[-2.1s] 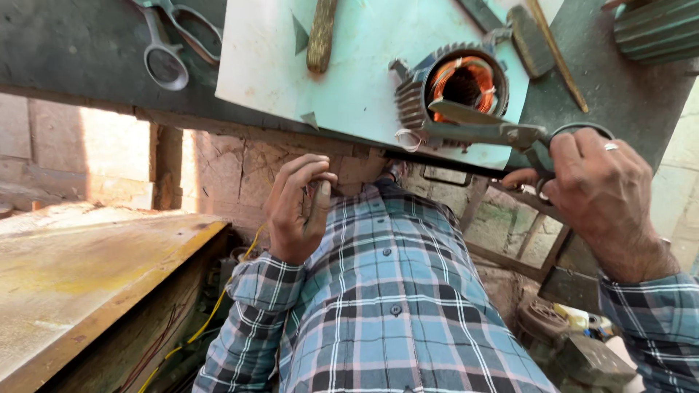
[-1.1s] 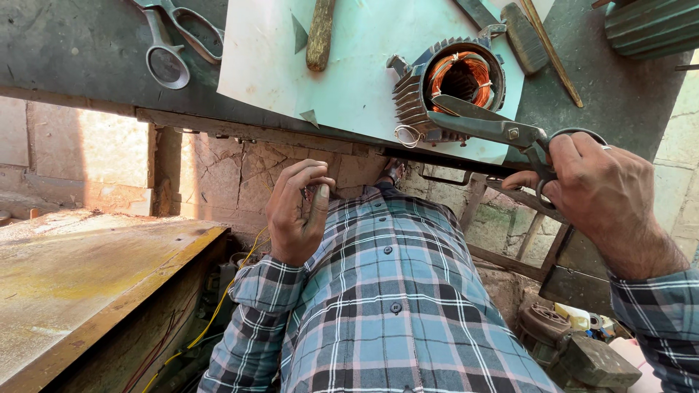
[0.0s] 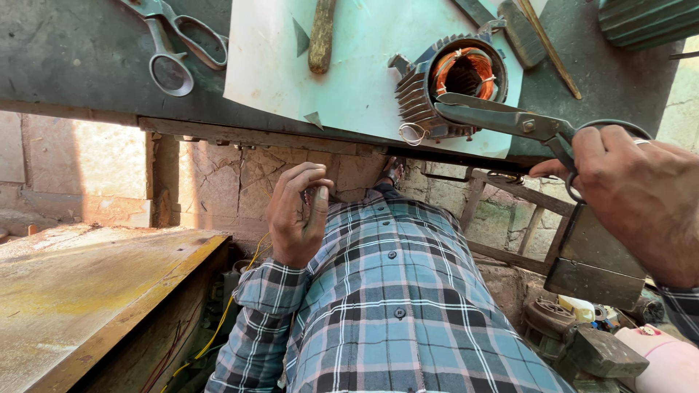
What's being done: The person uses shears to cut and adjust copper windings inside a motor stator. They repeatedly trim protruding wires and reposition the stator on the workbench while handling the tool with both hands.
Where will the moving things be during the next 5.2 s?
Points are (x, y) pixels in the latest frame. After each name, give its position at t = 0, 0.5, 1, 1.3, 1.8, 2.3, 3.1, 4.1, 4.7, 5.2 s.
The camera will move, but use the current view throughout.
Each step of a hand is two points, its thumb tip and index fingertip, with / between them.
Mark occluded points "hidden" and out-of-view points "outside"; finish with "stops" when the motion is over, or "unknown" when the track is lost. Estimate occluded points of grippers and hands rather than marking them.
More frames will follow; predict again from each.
large dark metal shears: (528, 126) (562, 105) (560, 159) (574, 158) (581, 144) (505, 255) (505, 294) (522, 323) (525, 318) (541, 346)
blue motor stator with copper windings: (452, 86) (452, 86) (471, 87) (458, 89) (448, 101) (434, 100) (435, 101) (436, 92) stops
left hand: (322, 186)/(321, 170) (341, 177)/(340, 164) (445, 151)/(441, 103) (439, 138)/(428, 98) (423, 141)/(415, 117) (405, 149)/(414, 39) (393, 159)/(413, 54) (402, 158)/(407, 58) stops
right hand: (537, 179)/(604, 168) (556, 182)/(610, 169) (534, 209)/(552, 203) (551, 210)/(570, 201) (568, 206)/(584, 189) (553, 312)/(557, 309) (563, 333)/(560, 369) (549, 392)/outside (550, 386)/outside outside

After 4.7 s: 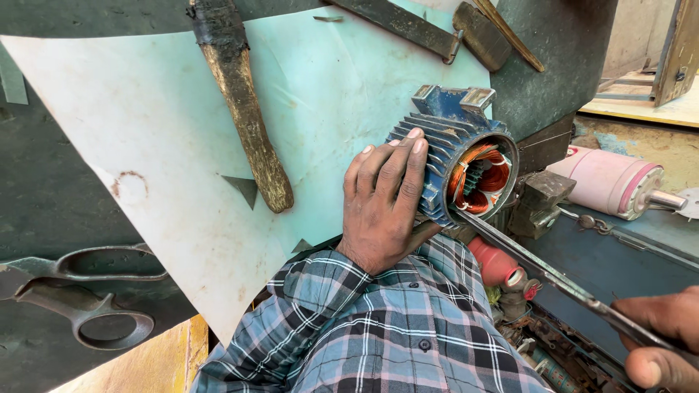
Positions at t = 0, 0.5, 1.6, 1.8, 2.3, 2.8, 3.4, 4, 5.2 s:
large dark metal shears: (573, 291) (578, 292) (583, 301) (581, 302) (575, 305) (567, 294) (553, 289) (593, 292) (534, 107)
blue motor stator with copper windings: (459, 164) (460, 161) (459, 159) (457, 158) (457, 158) (459, 157) (459, 159) (455, 159) (477, 162)
left hand: (436, 233)/(422, 145) (437, 229)/(422, 144) (439, 228)/(424, 142) (438, 227)/(424, 142) (438, 227)/(424, 143) (438, 223)/(426, 140) (438, 225)/(428, 142) (432, 223)/(421, 140) (462, 206)/(491, 197)
right hand: (640, 371)/(649, 349) (650, 374)/(655, 358) (640, 391)/(661, 377) (632, 390)/(658, 375) outside/(640, 364) (612, 384)/(604, 330) (606, 381)/(606, 325) (623, 358)/(616, 320) (526, 170)/(530, 148)

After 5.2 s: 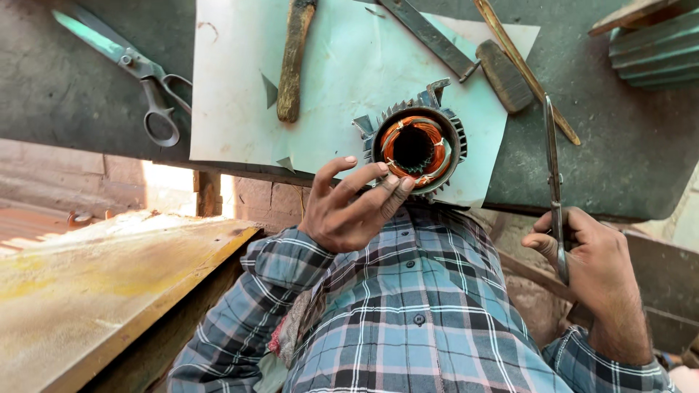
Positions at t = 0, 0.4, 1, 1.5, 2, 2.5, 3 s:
large dark metal shears: (555, 180) (555, 156) (542, 160) (518, 170) (516, 35) (609, 106) (530, 191)
blue motor stator with copper windings: (415, 147) (411, 151) (425, 158) (428, 156) (434, 154) (426, 156) (427, 151)
left hand: (397, 190)/(413, 181) (390, 197)/(407, 185) (431, 203)/(402, 94) (433, 208)/(419, 94) (420, 212)/(360, 145) (426, 143)/(428, 128) (426, 140)/(423, 127)
right hand: (523, 241)/(545, 228) (523, 212)/(572, 218) (517, 213)/(561, 209) (509, 240)/(479, 203) (524, 118)/(473, 89) (550, 193)/(534, 152) (486, 226)/(516, 216)

